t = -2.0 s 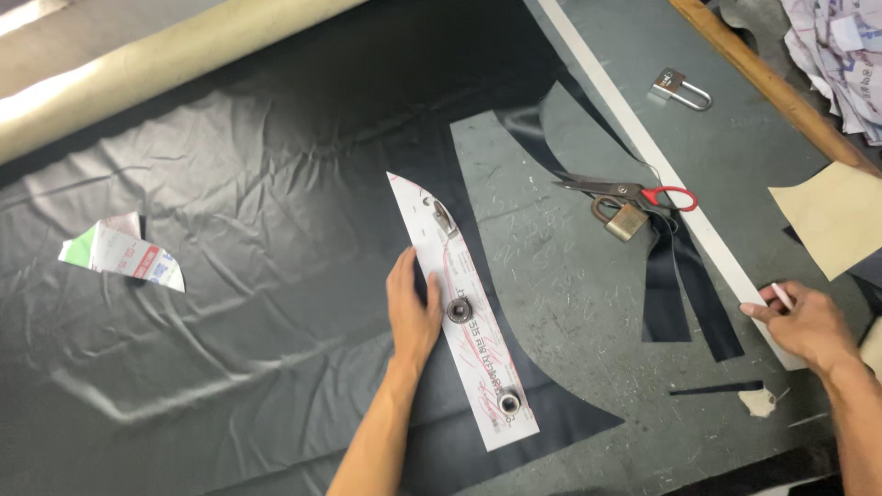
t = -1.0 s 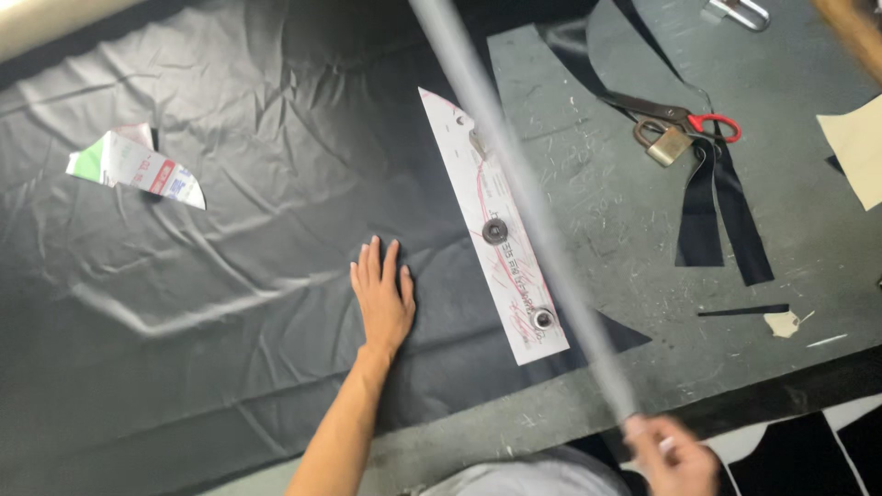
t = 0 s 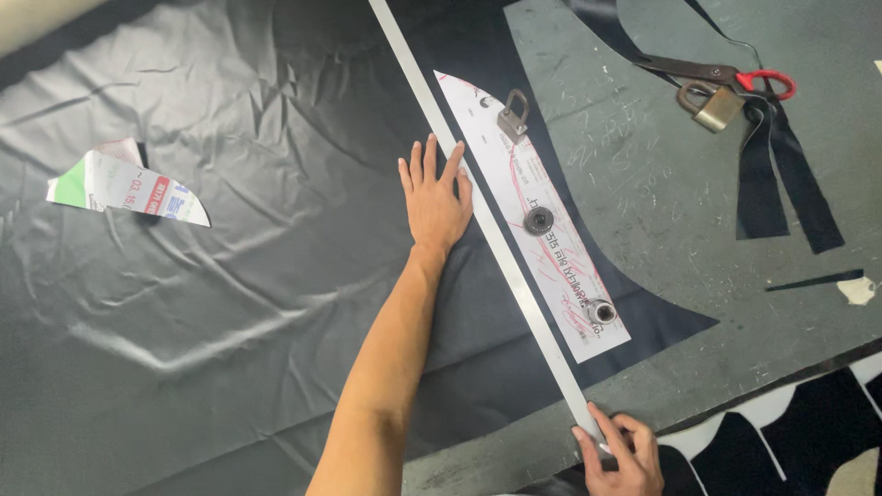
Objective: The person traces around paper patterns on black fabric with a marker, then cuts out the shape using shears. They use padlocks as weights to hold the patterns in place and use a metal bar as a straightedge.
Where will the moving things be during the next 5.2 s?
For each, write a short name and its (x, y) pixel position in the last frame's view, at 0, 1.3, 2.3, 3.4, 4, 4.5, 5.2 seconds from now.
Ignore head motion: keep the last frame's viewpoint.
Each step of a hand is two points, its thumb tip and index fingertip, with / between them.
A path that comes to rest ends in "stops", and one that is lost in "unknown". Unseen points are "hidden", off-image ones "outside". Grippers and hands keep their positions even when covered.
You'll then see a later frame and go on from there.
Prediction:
long metal straightedge bar: (485, 223) (485, 217) (495, 228) (495, 232) (504, 242) (502, 239) (481, 206)
white marking pencil: hidden hidden hidden hidden (588, 359) (554, 303) (425, 73)
left hand: (461, 172)/(460, 144) (464, 171)/(450, 138) (486, 232)/(449, 140) (488, 234)/(448, 140) stops
right hand: (576, 436)/(592, 411) (580, 432)/(591, 409) (584, 433)/(594, 403) (583, 438)/(593, 407) (597, 386)/(591, 355) (572, 331)/(557, 300) (436, 82)/(428, 77)

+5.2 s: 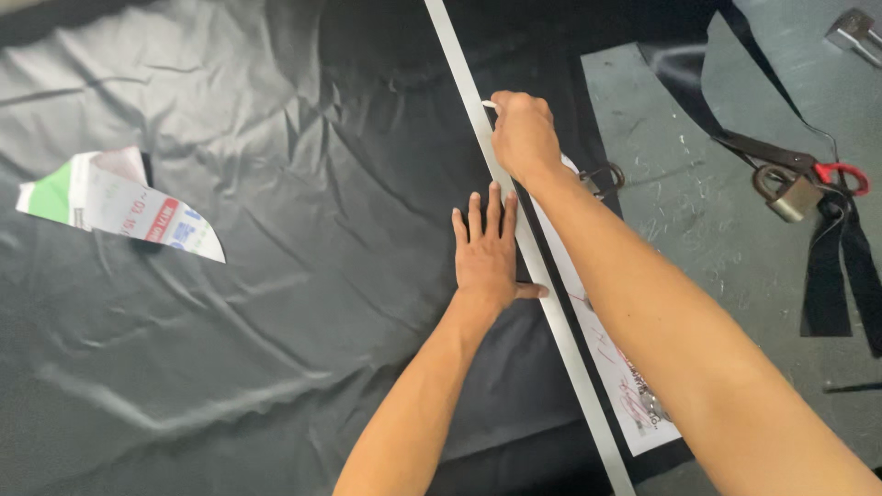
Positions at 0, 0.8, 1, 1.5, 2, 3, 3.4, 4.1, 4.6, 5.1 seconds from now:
long metal straightedge bar: (535, 265) (543, 289) (517, 289) (568, 398) (648, 451) (614, 432) (612, 430) (607, 431) (628, 441) (604, 436)
white marking pencil: (492, 105) outside outside outside (818, 332) (784, 326) (782, 327) (780, 324) (729, 356) (739, 373)
left hand: (542, 300)/(508, 192) (535, 296)/(527, 197) (534, 328)/(513, 234) (573, 444)/(576, 384) outside/(581, 482) (638, 456)/(628, 428) (635, 453)/(628, 427) (633, 452)/(628, 429) (633, 451)/(628, 429) (613, 433)/(604, 417)
right hand: (504, 117)/(493, 108) outside outside outside (825, 383)/(821, 356) (793, 369)/(787, 350) (790, 370)/(786, 351) (790, 368)/(784, 349) (774, 388)/(747, 372) (671, 459)/(629, 450)

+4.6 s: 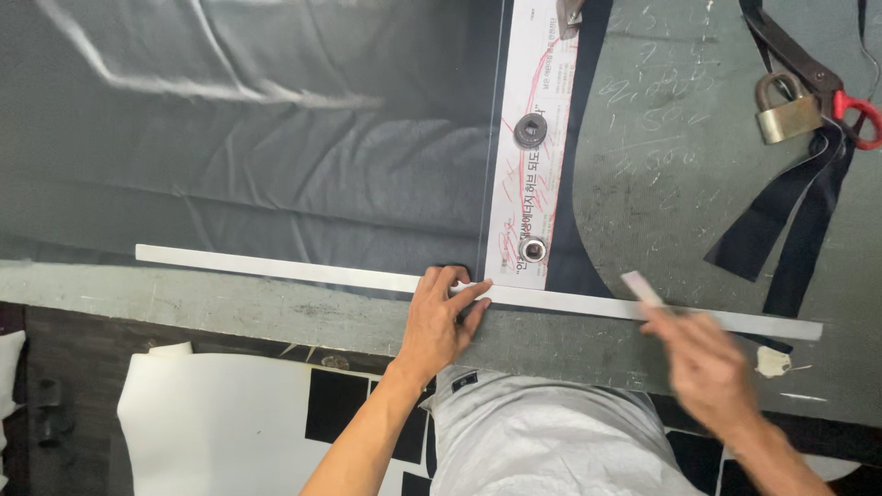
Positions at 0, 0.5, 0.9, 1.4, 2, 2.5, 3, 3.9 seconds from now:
long metal straightedge bar: (485, 292) (477, 289) (494, 295) (482, 309) (673, 176) (571, 179) (594, 149) (601, 134)
white marking pencil: (645, 292) (648, 316) (650, 334) (644, 290) (670, 390) (594, 388) (572, 385) (587, 376)
left hand: (486, 303)/(489, 282) (487, 292)/(485, 274) (491, 294)/(490, 277) (494, 320)/(488, 300) (543, 117)/(555, 84) outside outside outside
right hand: (668, 339)/(649, 310) (526, 340)/(490, 308) (684, 382)/(652, 340) (633, 338)/(637, 323) (613, 405)/(638, 397) (539, 394)/(568, 384) (528, 393)/(553, 382) (541, 384)/(565, 372)

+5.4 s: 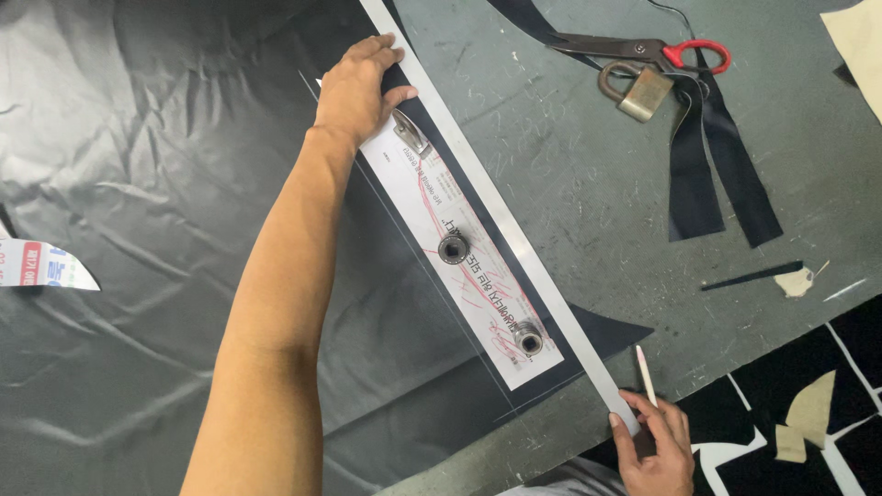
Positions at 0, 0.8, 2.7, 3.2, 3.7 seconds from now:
long metal straightedge bar: (493, 204) (498, 209) (519, 178) (581, 129) (565, 122)
white marking pencil: (646, 378) (665, 339) (741, 388) (733, 207) (721, 221)
left hand: (411, 98)/(398, 54) (415, 98)/(398, 60) (341, 140)/(340, 127) unknown
right hand: (612, 421)/(624, 397) (649, 385)/(647, 352) (684, 417)/(706, 386) (739, 241)/(741, 209) (717, 71)/(688, 36)

